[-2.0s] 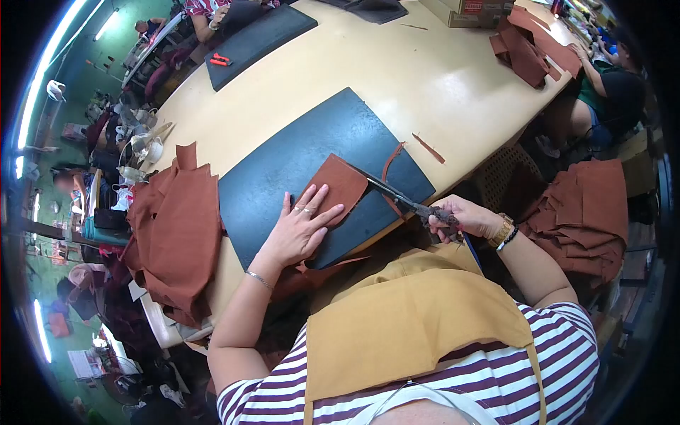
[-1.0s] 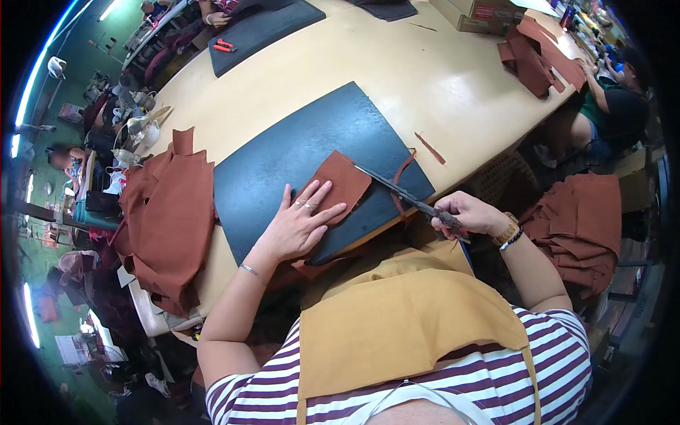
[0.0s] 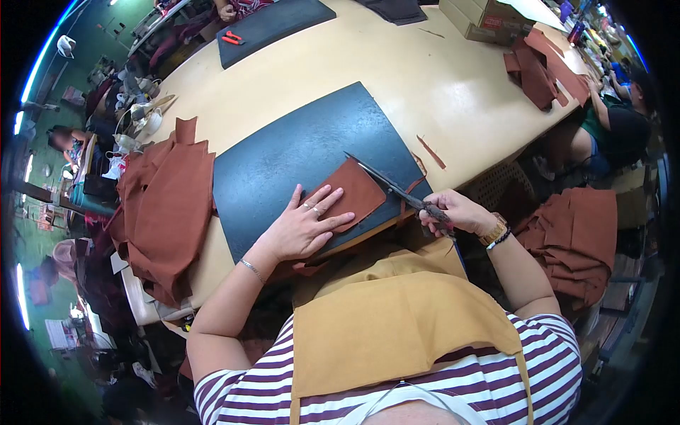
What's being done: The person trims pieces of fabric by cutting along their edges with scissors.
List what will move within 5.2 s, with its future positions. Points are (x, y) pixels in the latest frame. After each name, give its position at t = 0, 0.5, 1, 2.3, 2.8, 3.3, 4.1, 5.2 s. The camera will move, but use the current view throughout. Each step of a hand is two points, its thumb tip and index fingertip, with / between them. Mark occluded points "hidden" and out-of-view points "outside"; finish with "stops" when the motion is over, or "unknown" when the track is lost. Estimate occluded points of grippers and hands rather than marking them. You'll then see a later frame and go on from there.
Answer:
large scissors with wrapped handles: (409, 199) (426, 190) (469, 123) (478, 110) (478, 110) (478, 110) (475, 104) (417, 207)
rust-brown fabric piece: (340, 202) (278, 231) (153, 231) hidden hidden hidden hidden hidden
rust-brown fabric piece: hidden hidden hidden (595, 223) (558, 113) (270, 168) (275, 174) (242, 171)
left hand: (326, 232)/(350, 215) (274, 199)/(277, 194) (40, 216)/(34, 215) (317, 210)/(304, 182) (317, 205)/(301, 178) (266, 194)/(250, 167) (259, 187)/(244, 146) (353, 173)/(353, 159)
right hand: (420, 214)/(428, 223) (435, 203)/(438, 214) (472, 142)/(476, 151) (580, 241)/(587, 242) (517, 89)/(505, 76) (344, 238)/(325, 219) (479, 129)/(482, 116) (438, 223)/(424, 233)

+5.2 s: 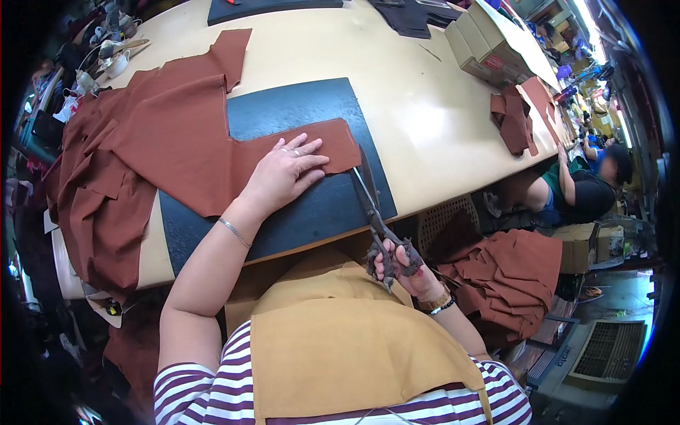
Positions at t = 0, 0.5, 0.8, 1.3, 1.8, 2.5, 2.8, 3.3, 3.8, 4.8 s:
large scissors with wrapped handles: (378, 223) (380, 223) (383, 226) (385, 225) (385, 224) (384, 216) (385, 216) (387, 206) (416, 198) (370, 249)
rust-brown fabric piece: (197, 143) (197, 142) (197, 142) (198, 144) (198, 144) (200, 145) (200, 146) (186, 139) (288, 119) (219, 118)
right hand: (400, 245)/(382, 252) (389, 241)/(381, 247) (390, 253)/(388, 258) (391, 247)/(388, 254) (387, 246)/(386, 250) (386, 234)/(385, 240) (386, 234)/(384, 240) (399, 227)/(385, 239) (416, 225)/(407, 235) (405, 275)/(395, 286)

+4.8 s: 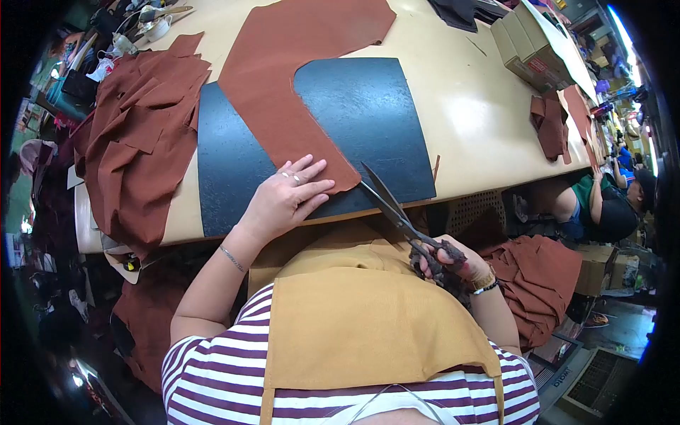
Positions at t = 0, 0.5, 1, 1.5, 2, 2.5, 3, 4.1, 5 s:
large scissors with wrapped handles: (407, 226) (399, 219) (407, 226) (403, 220) (399, 217) (392, 211) (389, 208) stops
rust-brown fabric piece: (271, 80) (269, 81) (267, 82) (267, 83) (266, 84) (277, 82) (289, 79) (294, 91) (302, 93)
right hand: (440, 255)/(426, 267) (413, 248)/(416, 254) (421, 253)/(424, 260) (419, 249)/(423, 254) (413, 244)/(416, 252) (408, 241)/(409, 247) (401, 237)/(403, 244) (401, 238)/(401, 245) (397, 237)/(396, 243)

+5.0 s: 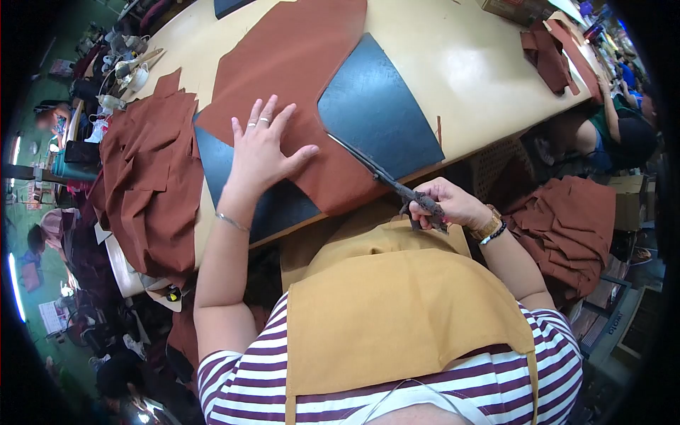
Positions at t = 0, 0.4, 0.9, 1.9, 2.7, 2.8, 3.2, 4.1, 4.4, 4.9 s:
large scissors with wrapped handles: (393, 184) (388, 180) (390, 183) (387, 180) (392, 179) (387, 173) (389, 178) (392, 180) (388, 172) (388, 170)
rust-brown fabric piece: (282, 96) (280, 95) (280, 98) hidden (262, 111) (262, 114) (262, 127) (273, 139) stops
left hand: (312, 150)/(290, 106) (319, 163)/(291, 108) (333, 173)/(294, 118) unknown
right hand: (411, 209)/(413, 216) (404, 203)/(404, 211) (407, 203)/(409, 214) (401, 199)/(404, 212) (410, 200)/(414, 213) (404, 196)/(408, 210) (405, 200)/(406, 213) (402, 197)/(404, 214) (397, 188)/(398, 208) (398, 188)/(400, 207)

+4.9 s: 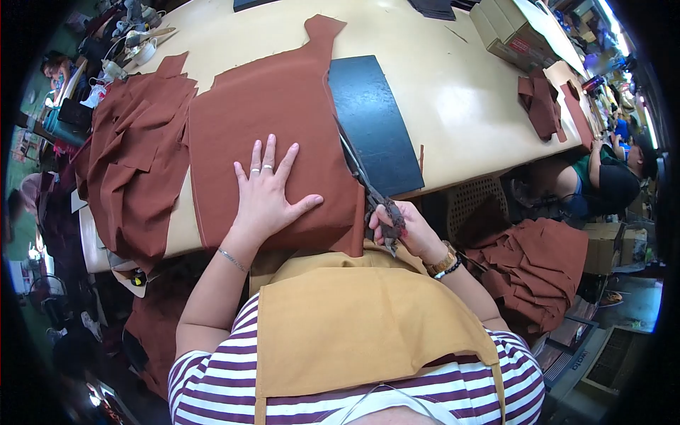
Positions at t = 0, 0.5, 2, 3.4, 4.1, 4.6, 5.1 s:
rust-brown fabric piece: (268, 140) hidden hidden (293, 144) (279, 176) (283, 184) (285, 179)

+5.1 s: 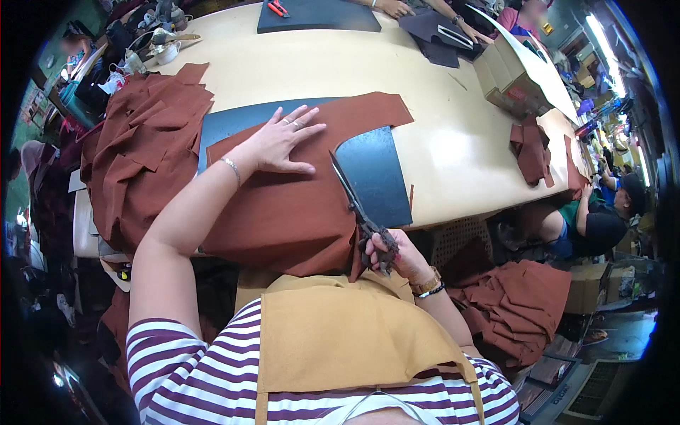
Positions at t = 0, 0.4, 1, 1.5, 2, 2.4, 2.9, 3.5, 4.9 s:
large scissors with wrapped handles: (360, 215) (361, 213) (363, 216) (363, 212) (385, 209) (387, 209) (397, 215) (393, 222) (395, 217)
rust-brown fabric piece: (285, 202) (295, 206) (305, 211) (304, 203) (280, 196) (297, 200) (270, 199) stops
left hand: (310, 171)/(320, 125) (315, 182)/(315, 130) (327, 189)/(308, 138) (319, 163)/(309, 139) (301, 158)/(307, 126) (364, 123)/(360, 103) (326, 166)/(342, 156) (330, 187)/(339, 162) (334, 208)/(345, 176)
right hand: (372, 235)/(371, 250) (371, 234)/(367, 248) (370, 236)/(368, 250) (370, 235)/(368, 250) (395, 223)/(379, 239) (399, 228)/(380, 243) (417, 230)/(394, 247) (394, 238)/(388, 252) (395, 236)/(389, 249)

